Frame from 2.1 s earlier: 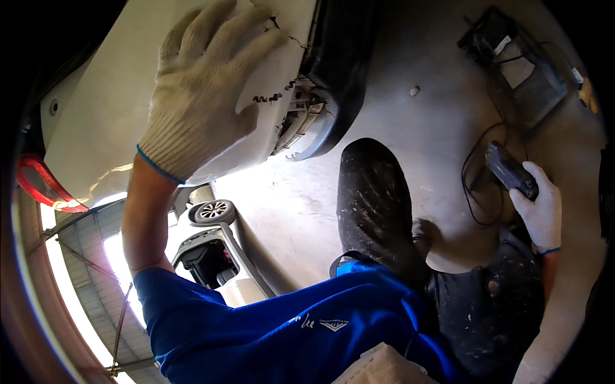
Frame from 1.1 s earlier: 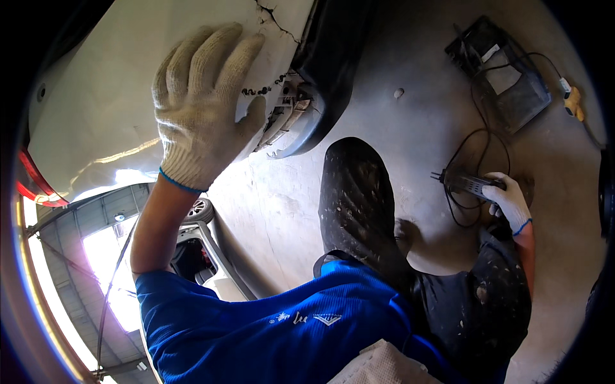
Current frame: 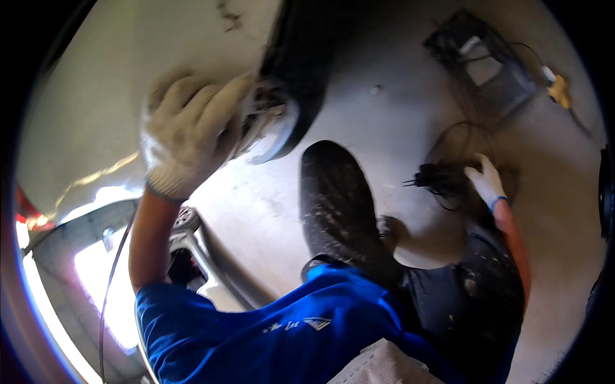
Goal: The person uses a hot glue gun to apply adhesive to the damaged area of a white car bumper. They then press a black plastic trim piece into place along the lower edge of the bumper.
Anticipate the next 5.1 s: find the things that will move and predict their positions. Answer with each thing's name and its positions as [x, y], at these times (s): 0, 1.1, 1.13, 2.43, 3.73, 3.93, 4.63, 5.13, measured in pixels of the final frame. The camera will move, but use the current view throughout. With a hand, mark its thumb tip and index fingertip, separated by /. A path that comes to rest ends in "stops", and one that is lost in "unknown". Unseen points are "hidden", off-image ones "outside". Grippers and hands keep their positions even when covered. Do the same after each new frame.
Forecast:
black plastic bumper trim: [304, 62] [304, 62] [304, 62] [274, 75] outside outside outside [335, 14]
left hand: [224, 112]/[244, 82] [278, 145]/[293, 124] [288, 150]/[303, 127] [306, 130]/[295, 108] [330, 148]/[305, 123] [337, 149]/[310, 121] [342, 138]/[305, 116] [337, 145]/[299, 130]
right hand: [464, 167]/[471, 154] [470, 163]/[475, 157] [470, 163]/[474, 157] [311, 53]/[276, 43] [308, 60]/[297, 54] [322, 57]/[304, 52] [333, 54]/[307, 46] [351, 86]/[341, 81]

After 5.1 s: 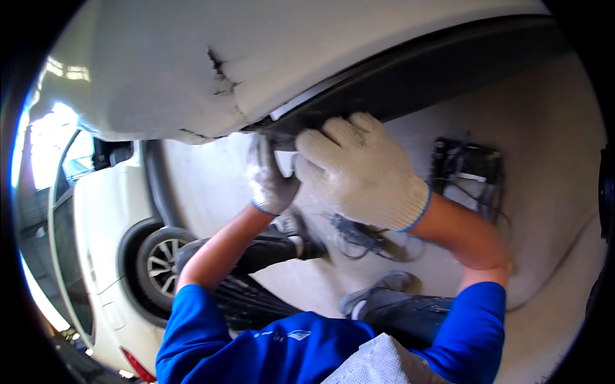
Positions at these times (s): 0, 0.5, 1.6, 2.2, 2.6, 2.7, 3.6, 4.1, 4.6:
black plastic bumper trim: [384, 88] [327, 95] [315, 92] [314, 93] [321, 91] [328, 93] [283, 137] [285, 129] [304, 124]
left hand: [293, 162]/[268, 131] [311, 169]/[296, 132] [294, 171]/[284, 132] [293, 172]/[286, 134] [292, 171]/[288, 133] [297, 169]/[291, 132] [275, 163]/[272, 120] stops
right hand: [315, 181]/[311, 169] [289, 187]/[283, 159] [289, 184]/[287, 144] [290, 180]/[288, 143] [296, 192]/[294, 154] [303, 197]/[301, 161] [308, 162]/[300, 149] [310, 111]/[298, 104] [336, 113]/[322, 114]

